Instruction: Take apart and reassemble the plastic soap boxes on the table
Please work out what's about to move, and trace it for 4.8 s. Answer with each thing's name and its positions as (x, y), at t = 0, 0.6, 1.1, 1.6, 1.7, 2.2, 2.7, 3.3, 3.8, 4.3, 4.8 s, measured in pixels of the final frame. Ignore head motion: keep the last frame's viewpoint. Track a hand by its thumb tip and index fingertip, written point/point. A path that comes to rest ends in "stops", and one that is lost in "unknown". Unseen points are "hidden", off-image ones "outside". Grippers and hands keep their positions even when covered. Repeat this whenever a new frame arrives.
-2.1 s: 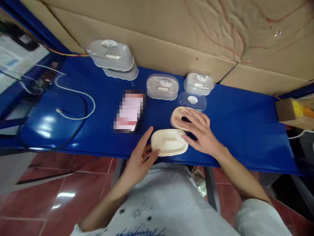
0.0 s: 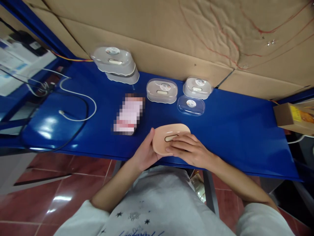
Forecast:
cream soap box base: (171, 140) (168, 142) (170, 137) (169, 134) (168, 134) (169, 138) (175, 121) (193, 95) stops
peach slotted soap tray: (171, 138) (170, 140) (172, 135) (169, 132) (169, 133) (169, 135) (175, 120) (193, 95) stops
clear soap box lid with sticker: (191, 105) (190, 105) (190, 104) (169, 129) (168, 129) (169, 131) (176, 116) (194, 91) stops
cream soap box base: (197, 90) (197, 90) (197, 90) (197, 90) (197, 90) (197, 90) (197, 90) (197, 90) (193, 137) (182, 116) (167, 134)
grey slotted soap tray: (197, 89) (197, 89) (197, 89) (197, 89) (197, 89) (197, 89) (197, 89) (198, 89) (193, 136) (182, 115) (167, 134)
clear soap box lid with sticker: (198, 86) (198, 86) (198, 86) (198, 86) (198, 86) (198, 86) (198, 86) (198, 86) (193, 134) (182, 113) (168, 128)
left hand: (156, 128)/(173, 132) (156, 132)/(168, 129) (156, 129)/(170, 126) (155, 127)/(168, 126) (154, 127)/(168, 125) (154, 128)/(166, 127) (158, 130)/(168, 124) (161, 133)/(170, 125) (161, 134)/(169, 126) (157, 135)/(155, 123) (150, 125)/(163, 123)
right hand: (175, 153)/(165, 151) (196, 117)/(194, 101) (195, 112)/(192, 101) (178, 142)/(169, 134) (178, 141)/(169, 134) (176, 148)/(167, 134) (186, 126)/(177, 118) (198, 96)/(199, 82) (193, 148)/(196, 132) (179, 126)/(181, 110) (178, 142)/(172, 124)

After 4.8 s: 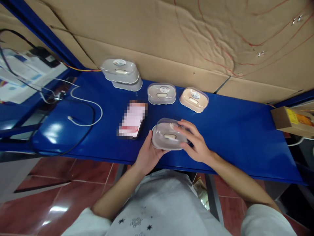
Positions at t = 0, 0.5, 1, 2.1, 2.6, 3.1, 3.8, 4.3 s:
cream soap box base: (170, 138) (171, 140) (171, 140) (178, 148) (175, 146) (176, 147) (177, 147) (173, 143)
grey slotted soap tray: (170, 137) (172, 139) (171, 138) (180, 123) (181, 124) (181, 124) (180, 124) (177, 132)
clear soap box lid with sticker: (171, 131) (184, 114) (189, 108) stops
left hand: (153, 129)/(165, 127) (156, 133)/(165, 130) (155, 131)/(167, 130) (164, 142)/(168, 133) (159, 148)/(160, 135) (146, 133)/(141, 118) (169, 158)/(169, 136) (172, 153)/(158, 128)
right hand: (180, 145)/(174, 128) (185, 124)/(184, 113) (171, 157)/(167, 133) (181, 137)/(179, 122) (170, 163)/(163, 147) (172, 153)/(167, 143) (181, 134)/(177, 128) (187, 137)/(181, 135)

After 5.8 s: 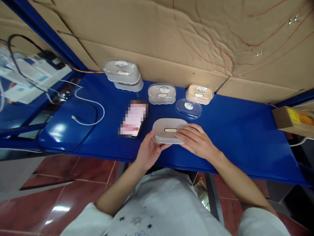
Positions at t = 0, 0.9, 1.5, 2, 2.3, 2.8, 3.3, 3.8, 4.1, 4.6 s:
cream soap box base: (170, 132) (174, 135) (171, 130) (173, 131) (172, 132) (171, 134) (172, 137) (176, 142) stops
grey slotted soap tray: (170, 130) (174, 135) (171, 130) (173, 131) (172, 132) (171, 134) (173, 137) (176, 142) stops
clear soap box lid with sticker: (188, 108) (190, 111) (168, 130) (174, 130) (173, 135) (174, 138) (175, 140) (178, 146) (177, 144) (177, 143)
left hand: (156, 128)/(162, 122) (160, 131)/(166, 128) (160, 131)/(163, 124) (164, 135)/(163, 125) (165, 137)/(163, 127) (167, 145)/(163, 127) (173, 151)/(164, 134) (175, 156)/(168, 136) (172, 149)/(169, 134) (164, 134)/(170, 133)
right hand: (180, 143)/(172, 135) (193, 120)/(192, 111) (177, 144)/(170, 140) (180, 136)/(184, 120) (181, 138)/(182, 120) (185, 128)/(181, 120) (190, 128)/(183, 121) (189, 128)/(182, 125) (183, 134)/(179, 124) (179, 137)/(177, 126)

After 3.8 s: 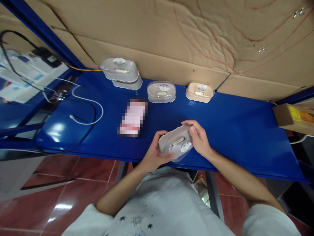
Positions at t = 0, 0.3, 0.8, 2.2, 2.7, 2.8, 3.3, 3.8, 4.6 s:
left hand: (175, 155)/(167, 135) (172, 148)/(169, 132) (163, 133)/(170, 132) (176, 149)/(172, 129) (178, 157)/(171, 136) (178, 158)/(172, 136) (179, 158)/(172, 136) (175, 151)/(168, 131) (176, 151)/(170, 134)
right hand: (189, 127)/(182, 124) (183, 132)/(179, 122) (180, 136)/(177, 124) (179, 139)/(174, 127) (191, 127)/(183, 122) (191, 128)/(182, 124) (194, 126)/(181, 124) (186, 134)/(179, 124) (176, 150)/(172, 130)

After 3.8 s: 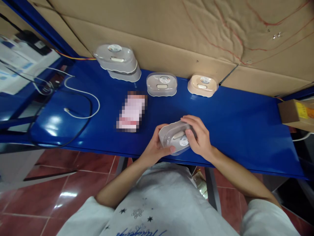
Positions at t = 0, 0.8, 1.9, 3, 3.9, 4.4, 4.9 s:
cream soap box base: (177, 136) (172, 138) (174, 140) (170, 139) (171, 136) (174, 114) (188, 90)
grey slotted soap tray: (176, 136) (172, 138) (173, 139) (170, 139) (171, 136) (174, 113) (188, 90)
clear soap box lid with sticker: (178, 139) (175, 139) (174, 139) (170, 138) (172, 134) (175, 111) (189, 87)
left hand: (175, 148)/(169, 127) (177, 148)/(170, 129) (165, 130)/(173, 127) (162, 130)/(174, 127) (160, 126)/(171, 126) (158, 127)/(161, 117) (166, 132)/(171, 127)
right hand: (187, 130)/(181, 120) (177, 147)/(173, 126) (169, 155)/(168, 128) (167, 157)/(165, 134) (174, 157)/(170, 130) (180, 129)/(180, 105) (202, 95)/(205, 78)

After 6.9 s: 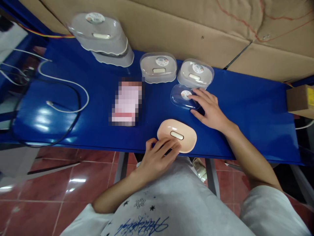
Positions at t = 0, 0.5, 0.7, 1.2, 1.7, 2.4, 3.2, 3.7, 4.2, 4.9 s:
cream soap box base: (177, 136) (178, 134) (178, 138) (174, 144) (173, 134) (170, 137) (173, 127) (174, 129) (174, 134) (175, 134)
peach slotted soap tray: (177, 136) (178, 132) (180, 132) (183, 111) (185, 109) (185, 108) (173, 126) (174, 129) (177, 137) (176, 133)
clear soap box lid with sticker: (186, 97) (188, 89) (188, 89) (188, 89) (188, 89) (188, 89) (188, 89) (188, 89) (188, 89) (189, 95)
left hand: (175, 154)/(185, 149) (175, 148)/(167, 119) (175, 149)/(167, 120) (158, 154)/(162, 148) (152, 144)/(147, 127) (150, 124)/(167, 127) (151, 116)/(173, 118) (153, 118)/(169, 118) (166, 145)/(180, 121) (161, 126)/(176, 118)
right hand: (192, 110)/(188, 97) (181, 148)/(176, 129) (187, 145)/(182, 126) (190, 125)/(183, 113) (178, 150)/(175, 140) (189, 123)/(183, 116) (182, 141)/(172, 140) (200, 118)/(193, 96) (185, 132)/(179, 116) (190, 111)/(194, 93)

